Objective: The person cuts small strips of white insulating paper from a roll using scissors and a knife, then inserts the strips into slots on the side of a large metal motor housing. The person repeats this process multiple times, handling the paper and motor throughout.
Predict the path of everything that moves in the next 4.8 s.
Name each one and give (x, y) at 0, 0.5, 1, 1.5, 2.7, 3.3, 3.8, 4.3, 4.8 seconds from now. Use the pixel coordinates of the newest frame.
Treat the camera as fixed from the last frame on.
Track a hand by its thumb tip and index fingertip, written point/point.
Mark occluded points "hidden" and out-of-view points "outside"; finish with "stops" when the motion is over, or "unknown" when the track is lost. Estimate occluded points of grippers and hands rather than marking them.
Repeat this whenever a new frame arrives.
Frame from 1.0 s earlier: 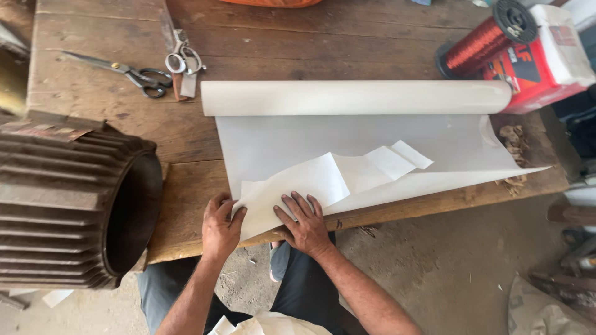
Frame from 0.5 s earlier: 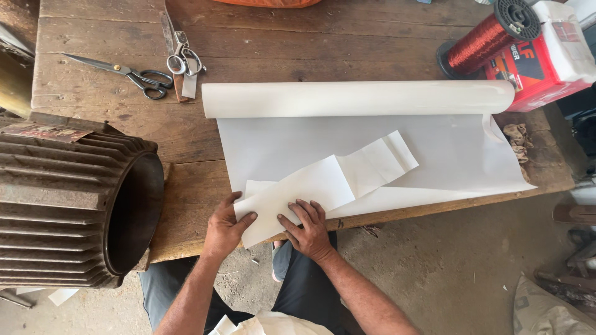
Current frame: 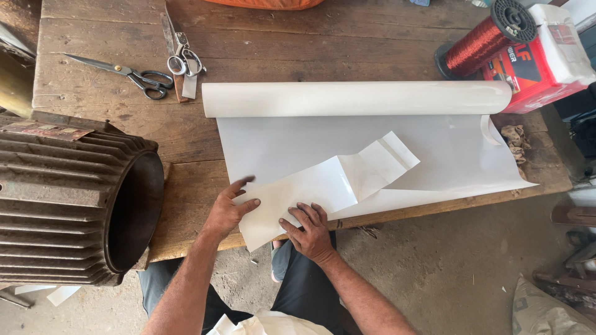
creased white insulating paper strip: (321, 189) (325, 195) (323, 189) (329, 208) (328, 198) (331, 213) (332, 199) (321, 184) (321, 180)
left hand: (260, 200)/(251, 181) (259, 200)/(252, 180) (257, 199)/(254, 184) (253, 189)/(248, 186) (244, 196)/(239, 185) (246, 196)/(239, 183) (242, 193)/(237, 185) (240, 191)/(232, 183) (238, 191)/(231, 183)
right hand: (284, 231)/(281, 220) (285, 231)/(286, 224) (288, 229)/(288, 224) (264, 241)/(261, 233) (263, 239)/(261, 227) (262, 241)/(259, 232) (259, 235)/(257, 229) (252, 241)/(238, 234) (250, 238)/(240, 233)

